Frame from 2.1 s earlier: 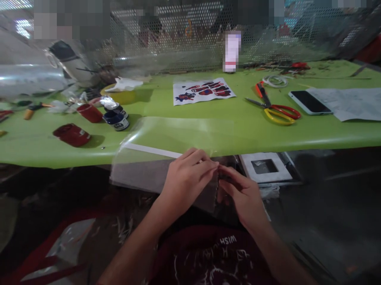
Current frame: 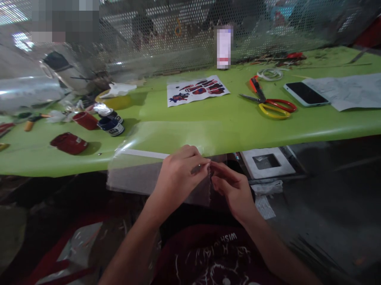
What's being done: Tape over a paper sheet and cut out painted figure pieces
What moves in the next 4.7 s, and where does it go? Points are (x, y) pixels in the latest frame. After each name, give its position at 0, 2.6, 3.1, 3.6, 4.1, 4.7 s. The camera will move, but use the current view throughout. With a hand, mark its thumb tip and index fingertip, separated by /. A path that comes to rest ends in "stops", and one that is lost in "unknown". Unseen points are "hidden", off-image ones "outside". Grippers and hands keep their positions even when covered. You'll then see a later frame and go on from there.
white backing strip: (158, 155) (171, 151) hidden hidden hidden hidden
right hand: (211, 177)/(208, 163) (219, 176)/(214, 164) (213, 182)/(207, 170) (214, 185)/(206, 174) (216, 185)/(210, 173) (216, 184)/(210, 177)

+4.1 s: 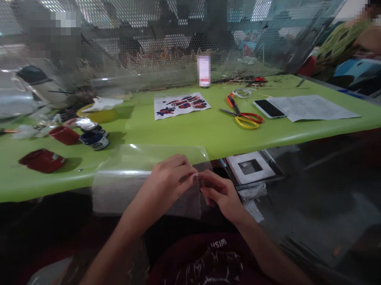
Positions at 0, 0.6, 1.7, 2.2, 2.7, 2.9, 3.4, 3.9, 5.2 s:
clear plastic adhesive sheet: (148, 174) (148, 173) (152, 161) (207, 165) (195, 161) (195, 164) (198, 163) (193, 170) (187, 186)
left hand: (193, 173)/(197, 179) (196, 173)/(197, 179) (184, 165)/(186, 169) unknown
right hand: (200, 189)/(194, 179) (200, 188)/(194, 181) (202, 185)/(196, 172) (251, 168)/(246, 156) (239, 164)/(235, 152) (238, 167)/(235, 155) (252, 171)/(250, 158) (254, 165)/(253, 153) (249, 177)/(247, 160)

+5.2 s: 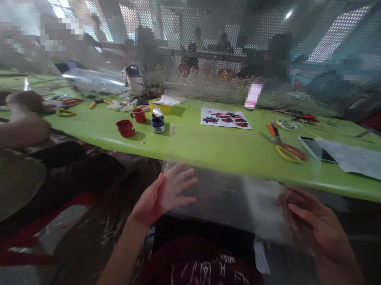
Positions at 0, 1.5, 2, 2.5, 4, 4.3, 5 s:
clear plastic adhesive sheet: (226, 188) hidden (270, 96) (230, 134) (220, 123) (220, 123) hidden
white paper with painted figure pieces: (225, 119) (225, 119) (225, 119) (225, 119) (237, 116) (282, 108) (248, 116)
left hand: (163, 170)/(181, 164) (202, 119)/(192, 95) (199, 131)/(187, 113) (184, 142)/(179, 137) (177, 157)/(180, 146) (176, 153)/(178, 144) (194, 124)/(194, 130)
right hand: (289, 205)/(289, 188) (305, 133)/(325, 116) (284, 132)/(284, 123) (257, 137)/(255, 137) (254, 105)/(255, 105) (314, 102)/(312, 103) (284, 122)/(285, 119)

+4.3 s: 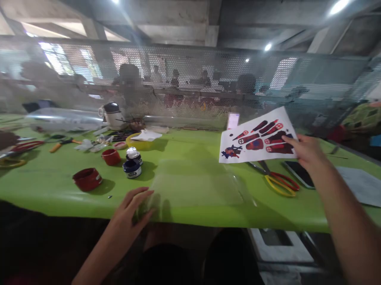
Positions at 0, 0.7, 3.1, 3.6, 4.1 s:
white paper with painted figure pieces: (259, 139) (250, 190) (193, 189) (192, 190) (191, 179)
left hand: (150, 208)/(152, 193) (162, 182)/(166, 184) (151, 188)/(146, 197) (148, 187)/(145, 193) (142, 184)/(140, 185)
right hand: (285, 132)/(283, 132) (265, 162)/(265, 157) (225, 179)/(223, 173) (223, 178)/(224, 176) (224, 175)/(226, 173)

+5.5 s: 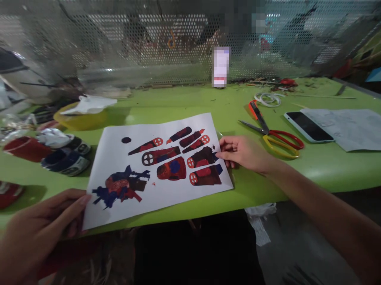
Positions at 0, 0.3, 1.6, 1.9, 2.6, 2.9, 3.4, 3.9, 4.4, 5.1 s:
white paper with painted figure pieces: (164, 166) (162, 165) (162, 161) (162, 165) (179, 228) (169, 202) (158, 203) (169, 100) (163, 124) (236, 72)
right hand: (214, 156)/(217, 154) (214, 156)/(220, 154) (215, 157)/(223, 156) (217, 157)/(220, 148) (245, 202)/(242, 196) (230, 185)/(232, 178) (221, 188)/(225, 179) (229, 99)/(228, 95) (214, 117)/(216, 112) (258, 87)/(263, 76)

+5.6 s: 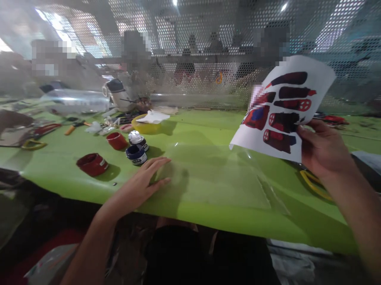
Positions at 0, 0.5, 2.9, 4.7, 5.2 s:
clear plastic adhesive sheet: (214, 176) (214, 176) (206, 161) (221, 137) (232, 131)
white paper with painted figure pieces: (277, 109) (275, 108) hidden hidden (198, 196)
left hand: (169, 177)/(170, 160) (194, 164)/(197, 159) unknown
right hand: (293, 128)/(303, 120) (303, 129)/(310, 121) (244, 143)/(242, 139) (262, 145)/(254, 146) (264, 144)/(263, 140)

